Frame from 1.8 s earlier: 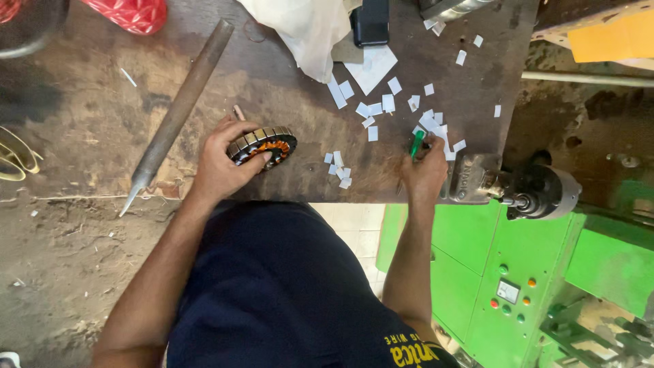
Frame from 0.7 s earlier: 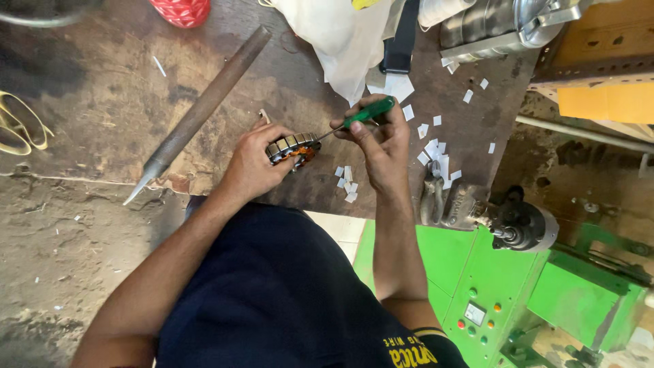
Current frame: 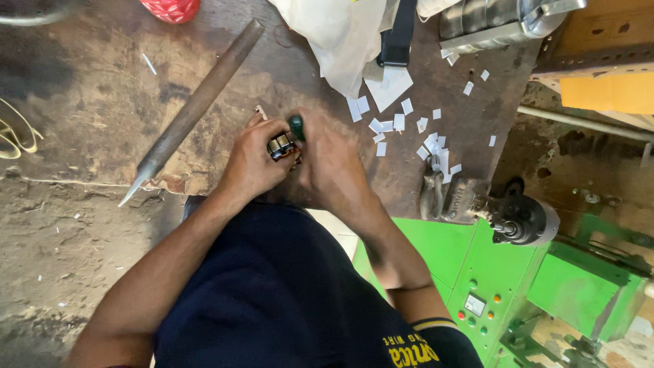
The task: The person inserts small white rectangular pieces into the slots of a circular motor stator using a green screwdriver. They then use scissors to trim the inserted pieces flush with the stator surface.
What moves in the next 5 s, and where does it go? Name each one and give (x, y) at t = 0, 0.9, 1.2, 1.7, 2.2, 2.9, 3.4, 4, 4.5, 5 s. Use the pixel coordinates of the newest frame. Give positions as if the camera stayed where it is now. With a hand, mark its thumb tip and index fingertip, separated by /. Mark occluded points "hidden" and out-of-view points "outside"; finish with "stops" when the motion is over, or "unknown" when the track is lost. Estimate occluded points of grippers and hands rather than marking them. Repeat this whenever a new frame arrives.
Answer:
circular motor stator with shaft: (282, 146) (296, 148) (297, 146) (296, 147) (296, 150) (292, 155) (289, 154) (289, 157) (289, 151) (295, 155)
green screwdriver: (296, 128) (340, 110) (345, 114) (353, 112) (427, 111) (370, 175) (352, 174) (342, 173) (323, 173) (326, 175)
small white rectangular piece: hidden hidden hidden hidden hidden hidden hidden (310, 165) (302, 151) (303, 157)
left hand: (294, 155)/(294, 143) (298, 156)/(292, 143) (294, 155)/(293, 143) (297, 156)/(294, 144) (295, 159)/(291, 136) (291, 159)/(283, 147) (292, 160)/(284, 150) (293, 163)/(286, 154) (296, 158)/(287, 150) (296, 165)/(288, 156)
right hand: (312, 143)/(299, 116) (316, 114)/(341, 96) (321, 113)/(347, 102) (342, 111)/(359, 103) (403, 112)/(417, 104) (360, 178)/(363, 166) (337, 177)/(338, 168) (317, 164)/(318, 163) (308, 156)/(310, 154) (320, 168)/(308, 160)

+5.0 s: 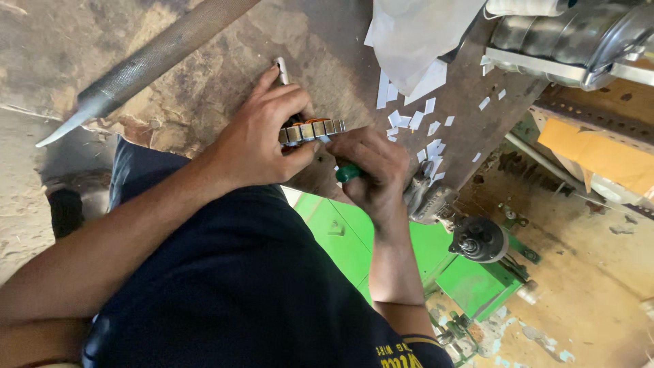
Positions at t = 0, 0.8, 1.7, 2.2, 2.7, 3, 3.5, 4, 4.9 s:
circular motor stator with shaft: (311, 130) (311, 134) (315, 135) (315, 134) (320, 134) (306, 183) hidden hidden (214, 137)
green screwdriver: (347, 172) (352, 172) (355, 170) (355, 174) (348, 167) (337, 187) hidden hidden (262, 161)
left hand: (309, 142)/(302, 128) (309, 149)/(303, 133) (311, 149)/(306, 134) (312, 148)/(306, 134) (316, 146)/(310, 128) (311, 192)/(308, 180) unknown
right hand: (341, 159)/(331, 146) (341, 156)/(334, 151) (346, 155)/(337, 150) (345, 150)/(338, 152) (349, 164)/(335, 149) (342, 206)/(335, 189) outside (318, 362)/(319, 343) (226, 154)/(258, 125)

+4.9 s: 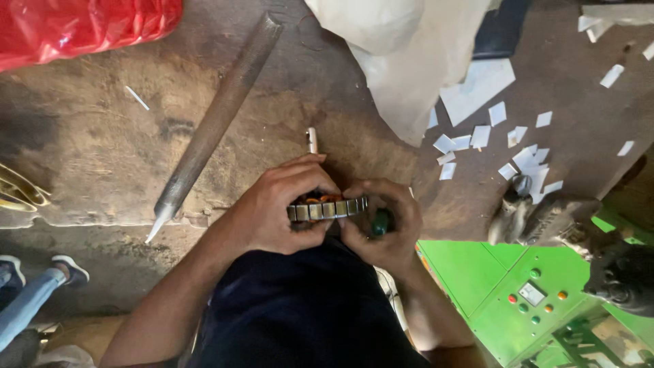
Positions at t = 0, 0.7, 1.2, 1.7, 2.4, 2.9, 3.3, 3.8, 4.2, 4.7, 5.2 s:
circular motor stator with shaft: (327, 209) (327, 196) (334, 179) (328, 194) (332, 205) (332, 197) (332, 199) (331, 219) (288, 225) (297, 202) (327, 209)
green screwdriver: (380, 222) (379, 206) (374, 234) (415, 225) (455, 207) (441, 199) (428, 176) (457, 223) (365, 247) (405, 228) (429, 212)
left hand: (325, 225)/(332, 199) (328, 233)/(331, 191) (337, 200)/(339, 170) (329, 199)/(333, 177) (334, 212)/(345, 176) (329, 205)/(344, 175) (329, 205)/(344, 175) (321, 224)/(341, 204) (277, 246)/(257, 206) (310, 216)/(292, 186) (328, 215)/(323, 198)
right hand: (342, 217)/(370, 184) (343, 218)/(370, 169) (352, 204)/(365, 195) (391, 208)/(397, 203) (446, 208)/(471, 188) (421, 202)/(459, 186) (410, 183)/(444, 158) (434, 223)/(472, 210) (344, 253)/(367, 238) (381, 230)/(416, 217) (404, 215)/(443, 199)

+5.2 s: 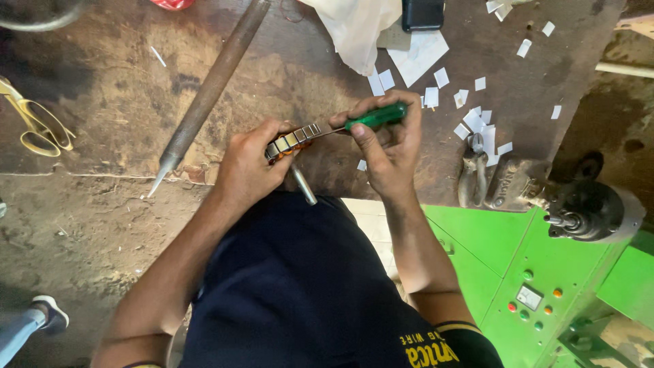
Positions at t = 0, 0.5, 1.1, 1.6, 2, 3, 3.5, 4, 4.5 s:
circular motor stator with shaft: (294, 141) (297, 134) (303, 138) (307, 135) (307, 135) (303, 140) (280, 134) (274, 140) (274, 144)
green screwdriver: (371, 119) (377, 113) (342, 128) (362, 119) (366, 118) (428, 135) (386, 178) (391, 168) (330, 174)
small white rectangular piece: hidden hidden hidden hidden hidden hidden (372, 171) (370, 165) (303, 158)
left hand: (296, 149)/(290, 129) (300, 142)/(295, 126) (305, 144)/(302, 126) (304, 146)/(302, 126) (304, 146)/(297, 131) (305, 149)/(300, 128) (277, 141)/(272, 132) (275, 147)/(273, 133) (275, 152)/(275, 140)
right hand: (353, 125)/(379, 104) (361, 120)/(387, 101) (330, 133)/(336, 116) (345, 121)/(351, 103) (350, 123)/(371, 103) (401, 139)/(415, 127) (379, 181)/(381, 168) (372, 171)/(372, 161) (311, 157)/(312, 153)

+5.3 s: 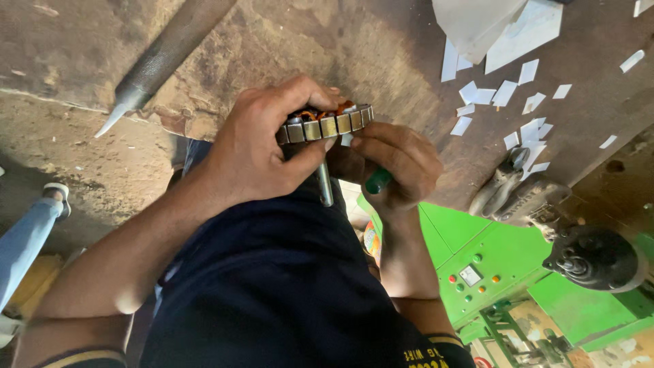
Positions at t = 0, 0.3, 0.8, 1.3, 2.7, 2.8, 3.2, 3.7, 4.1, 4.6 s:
circular motor stator with shaft: (325, 125) (332, 122) (340, 122) (341, 142) (334, 140) (331, 140) (355, 109) (374, 108) (393, 110) (391, 111)
green screwdriver: (378, 181) (369, 185) (354, 187) (382, 186) (383, 174) (394, 170) (496, 191) (493, 138) (465, 145) (520, 166)
left hand: (324, 141)/(327, 115) (336, 140)/(336, 112) (335, 142)/(339, 109) (331, 167)/(345, 128) (334, 170)/(343, 126) (332, 168)/(336, 123) (361, 128)/(362, 93) (368, 123)/(375, 98) (378, 122)/(388, 99) (374, 122)/(378, 100)
right hand: (358, 142)/(359, 141) (352, 148)/(359, 134) (340, 149)/(353, 136) (351, 157)/(382, 152) (363, 148)/(383, 139) (377, 145)/(393, 132) (500, 194)/(498, 176) (470, 139)/(507, 129) (441, 145)/(468, 138) (494, 163)/(542, 153)

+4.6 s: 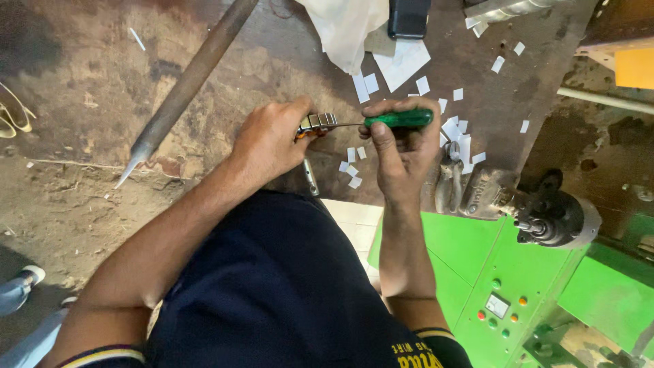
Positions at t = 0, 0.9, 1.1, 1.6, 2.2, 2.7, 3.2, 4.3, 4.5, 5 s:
circular motor stator with shaft: (316, 125) (318, 124) (320, 126) (318, 127) (315, 127) (307, 128) (278, 122) (288, 138) stops
green screwdriver: (392, 121) (376, 96) (399, 108) (377, 112) (380, 137) (431, 147) (379, 166) (372, 189) (380, 181) (353, 181)
small white rectangular piece: (355, 182) (355, 182) (355, 182) (355, 182) (355, 182) (355, 182) (355, 182) (360, 176) (377, 160) (376, 163)
left hand: (308, 136)/(304, 119) (310, 138)/(310, 118) (309, 138)/(308, 119) (308, 138)/(304, 121) (309, 137)/(308, 118) (306, 138)/(303, 122) (276, 131)/(281, 117) (289, 149)/(295, 130) (286, 149)/(294, 130) (288, 148)/(294, 124)
right hand: (375, 123)/(401, 108) (360, 106)/(382, 86) (374, 111)/(402, 97) (359, 119)/(384, 102) (370, 135)/(391, 126) (412, 147)/(422, 139) (366, 159)/(371, 157) (356, 181)/(365, 172) (366, 172)/(371, 166) (345, 175)/(345, 167)

